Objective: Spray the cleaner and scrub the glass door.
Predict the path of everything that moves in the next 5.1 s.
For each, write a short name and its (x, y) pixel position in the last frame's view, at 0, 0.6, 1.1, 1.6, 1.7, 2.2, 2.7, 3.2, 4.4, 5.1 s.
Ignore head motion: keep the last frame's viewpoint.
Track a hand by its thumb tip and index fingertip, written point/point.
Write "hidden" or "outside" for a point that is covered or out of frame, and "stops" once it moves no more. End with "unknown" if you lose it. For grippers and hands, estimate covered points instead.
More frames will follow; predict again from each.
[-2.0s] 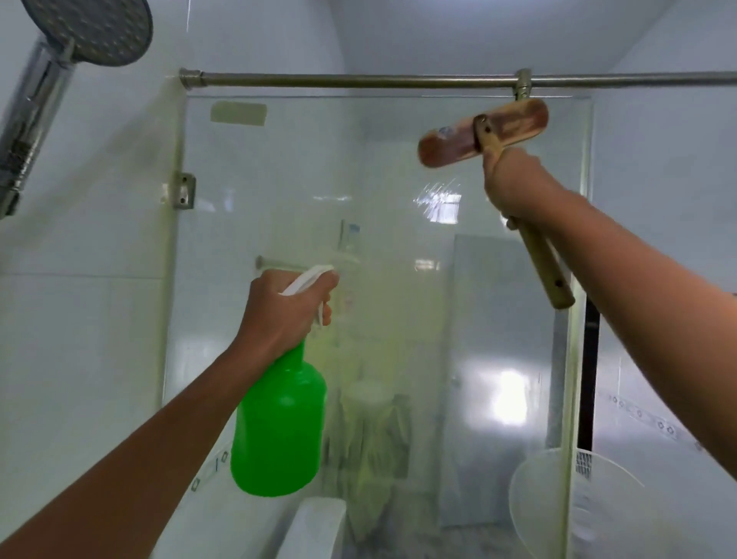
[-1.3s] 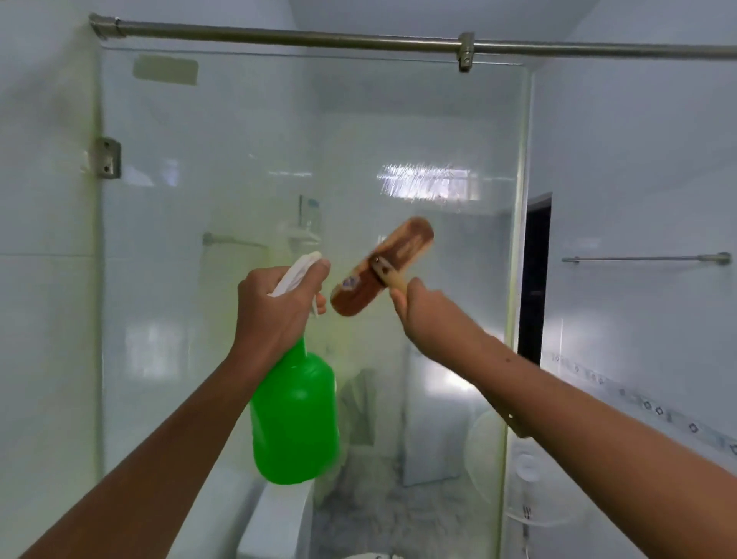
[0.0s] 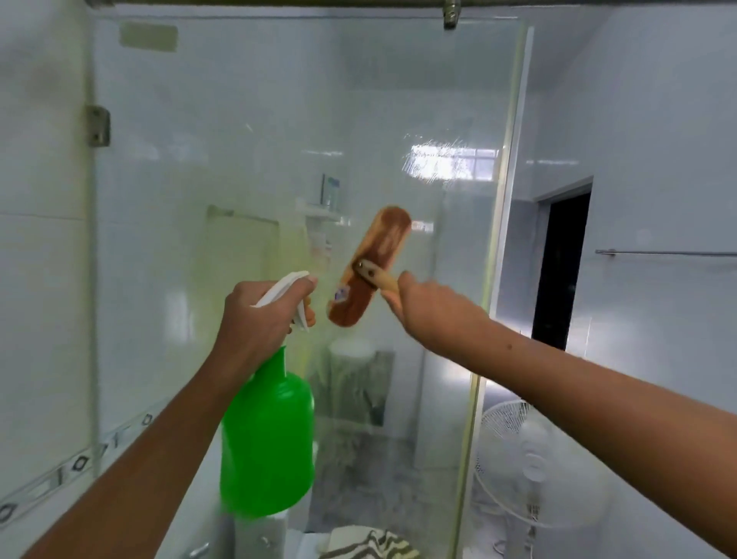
green spray bottle: (268, 426) (157, 388) (84, 380) (25, 373) (30, 372) (42, 377) (28, 381) (20, 393) (29, 422) (16, 396)
wooden scrub brush with yellow bristles: (370, 270) (339, 119) (250, 102) (218, 106) (240, 69) (207, 173) (194, 287) (175, 271) (256, 120) (200, 158)
left hand: (310, 272)/(313, 306) (214, 235)/(213, 274) (132, 233)/(129, 271) (92, 220)/(96, 253) (91, 219)/(95, 252) (101, 228)/(106, 261) (94, 231)/(99, 266) (83, 239)/(90, 276) (120, 272)/(111, 312) (79, 247)/(87, 279)
right hand: (385, 290)/(406, 288) (342, 129)/(369, 153) (249, 118)/(279, 137) (231, 132)/(237, 122) (243, 89)/(268, 107) (223, 188)/(227, 168) (203, 304)/(238, 300) (192, 286)/(221, 285) (257, 133)/(259, 155) (185, 162)/(204, 184)

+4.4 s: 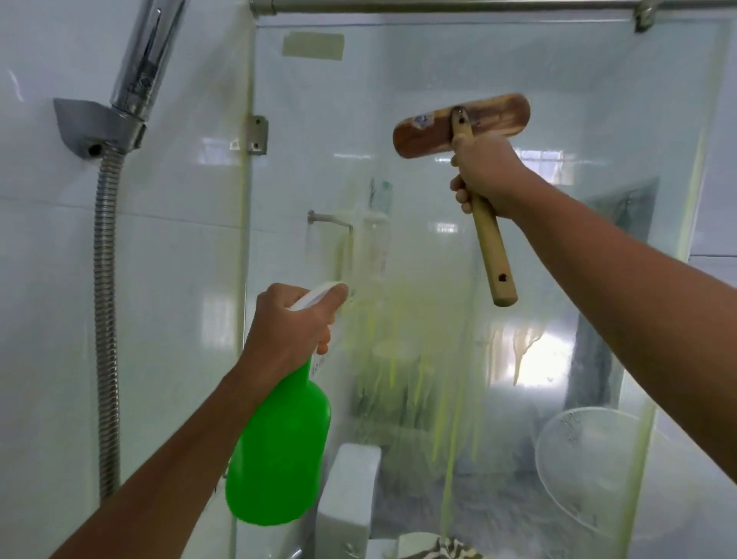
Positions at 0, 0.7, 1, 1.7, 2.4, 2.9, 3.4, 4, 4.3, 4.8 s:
green spray bottle: (281, 432) (273, 406) (265, 424) (254, 429) (295, 455) (374, 471) (402, 455) (459, 473) (484, 468) (521, 475)
wooden scrub brush with yellow bristles: (462, 127) (387, 166) (371, 296) (359, 291) (424, 317) (494, 183) (526, 194) (611, 183) (568, 325) (646, 202)
left hand: (341, 282)/(329, 321) (310, 256)/(315, 289) (306, 274)/(309, 311) (299, 279)/(303, 313) (350, 308)/(350, 344) (419, 321)/(412, 359) (435, 307)/(435, 339) (497, 328)/(498, 361) (516, 325)/(516, 357) (570, 319)/(565, 356)
right hand: (463, 141)/(453, 162) (382, 169)/(378, 191) (366, 309)/(362, 333) (355, 303)/(354, 324) (421, 328)/(411, 357) (495, 185)/(485, 215) (527, 201)/(514, 225) (615, 178)/(598, 221) (573, 333)/(553, 360) (651, 199)/(630, 244)

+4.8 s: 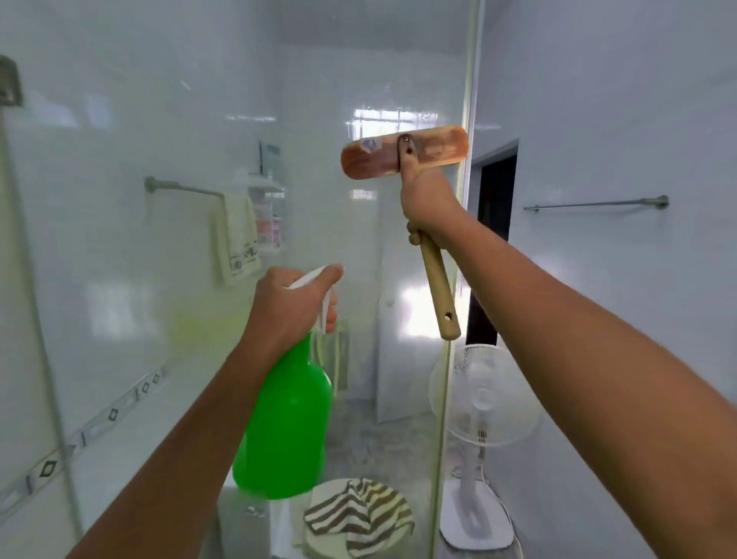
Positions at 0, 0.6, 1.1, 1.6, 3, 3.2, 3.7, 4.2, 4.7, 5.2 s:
green spray bottle: (286, 413) (287, 412) (255, 475) (255, 507) (169, 504) (132, 499) (95, 488) (61, 513) (45, 500) (28, 515)
wooden scrub brush with yellow bristles: (407, 154) (355, 329) (380, 195) (344, 313) (284, 199) (270, 165) (237, 344) (216, 218) (178, 268) (187, 312)
left hand: (339, 267)/(334, 301) (306, 262)/(309, 297) (302, 327)/(298, 366) (282, 366)/(275, 408) (202, 358)/(201, 394) (180, 341)/(175, 381) (144, 340)/(144, 380) (124, 356)/(117, 397) (99, 355)/(99, 388) (83, 364)/(88, 396)
right hand: (407, 151)/(403, 195) (353, 339)/(351, 357) (383, 202)/(381, 235) (341, 329)/(343, 346) (281, 209)/(285, 237) (268, 171)/(272, 203) (229, 364)/(231, 380) (213, 231)/(213, 260) (168, 288)/(182, 304) (176, 335)/(180, 351)

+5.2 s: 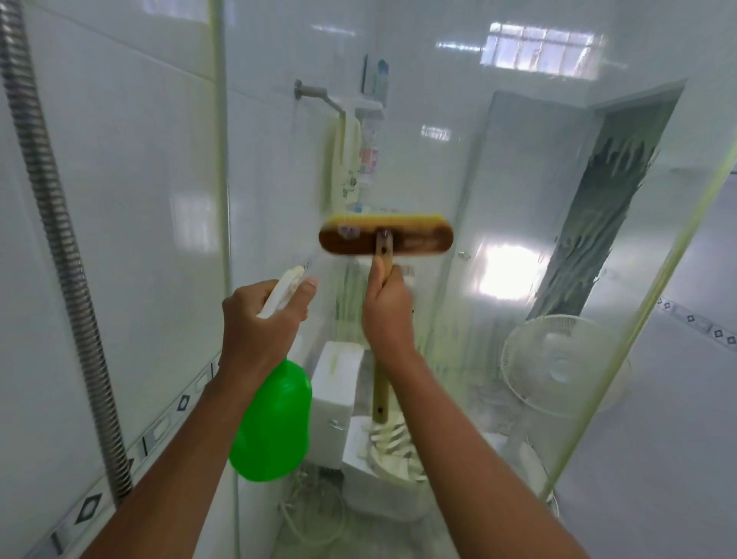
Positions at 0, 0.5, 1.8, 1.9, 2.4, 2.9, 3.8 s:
green spray bottle: (273, 408) (275, 410) (284, 304) (283, 306) (319, 303) (390, 265) (486, 304)
wooden scrub brush with yellow bristles: (386, 237) (382, 326) (377, 265) (377, 267) (441, 212) outside outside
left hand: (307, 275)/(307, 308) (317, 271)/(315, 305) (320, 130)/(319, 187) (321, 134)/(321, 188) (364, 136)/(360, 187) (466, 93)/(451, 144) (588, 154)/(557, 200)
right hand: (378, 260)/(369, 277) (374, 347)/(364, 361) (369, 285)/(362, 303) (371, 287)/(363, 304) (436, 229)/(423, 254) outside/(549, 37) outside/(734, 24)

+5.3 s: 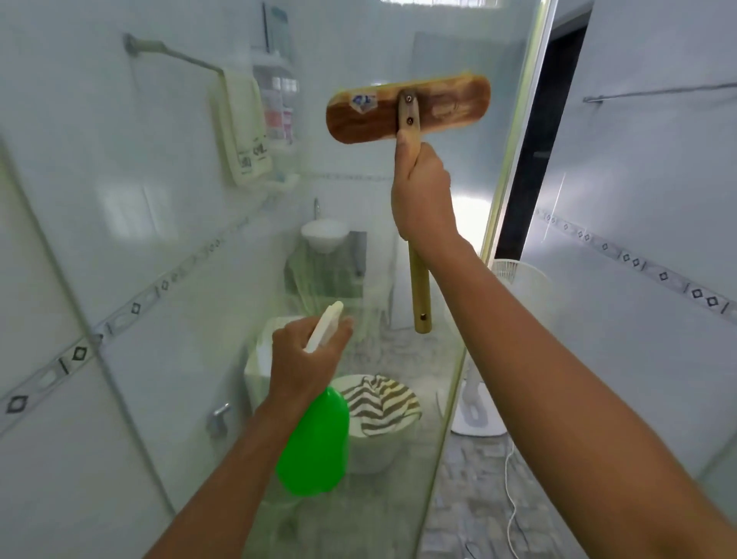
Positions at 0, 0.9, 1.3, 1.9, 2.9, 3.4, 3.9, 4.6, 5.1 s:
green spray bottle: (314, 430) (280, 455) (260, 472) (224, 447) (167, 454) (138, 462) (129, 484) (106, 476) (101, 477)
wooden scrub brush with yellow bristles: (409, 111) (359, 238) (363, 336) (306, 133) (261, 176) (283, 357) (239, 171) (253, 396) (198, 262)
left hand: (349, 312)/(337, 346) (298, 336)/(302, 367) (294, 349)/(291, 380) (259, 330)/(247, 366) (201, 341)/(200, 365) (184, 347)/(164, 379) (170, 355)/(165, 393) (130, 358)/(137, 382) (125, 357)/(129, 384)
right hand: (406, 132)/(392, 160) (354, 265)/(350, 276) (360, 359)/(355, 370) (302, 155)/(302, 183) (254, 202)/(259, 224) (277, 381)/(280, 392) (233, 198)/(236, 221) (242, 421)/(253, 424) (189, 291)/(199, 295)

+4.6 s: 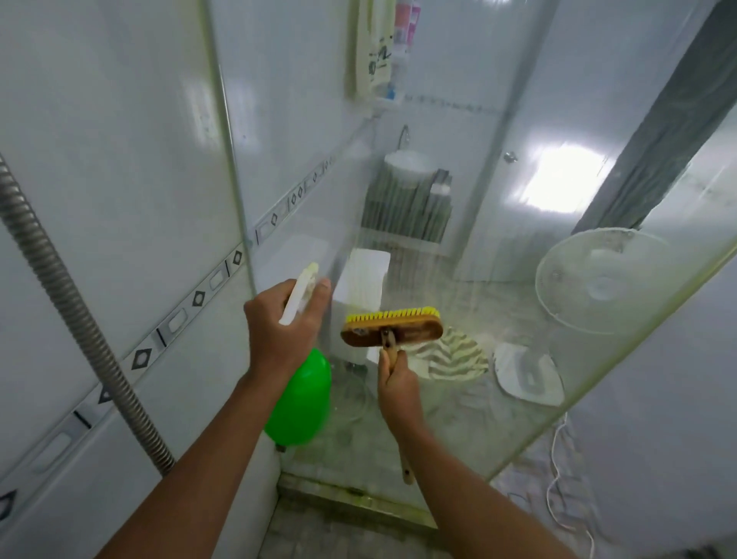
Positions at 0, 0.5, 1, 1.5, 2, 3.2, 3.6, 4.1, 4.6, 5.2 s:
green spray bottle: (301, 388) (293, 388) (290, 397) (321, 393) (370, 399) (364, 429) (333, 465) (321, 459) (330, 457) (370, 461)
wooden scrub brush with yellow bristles: (391, 331) (391, 180) (375, 328) (402, 286) (501, 218) (444, 335) (442, 266) (390, 364) (420, 352) (447, 397)
left hand: (322, 276)/(319, 301) (313, 274)/(311, 301) (315, 283)/(310, 312) (346, 281)/(342, 304) (412, 295)/(397, 323) (402, 337)/(384, 358) (373, 388)/(347, 410) (347, 396)/(328, 415) (356, 398)/(341, 410) (397, 405)/(381, 415)
right hand: (382, 354)/(386, 357) (381, 213)/(380, 218) (368, 352)/(372, 346) (393, 313)/(394, 315) (487, 248)/(472, 257) (436, 354)/(430, 359) (432, 293)/(427, 295) (382, 382)/(384, 378) (414, 368)/(407, 364) (447, 409)/(435, 413)

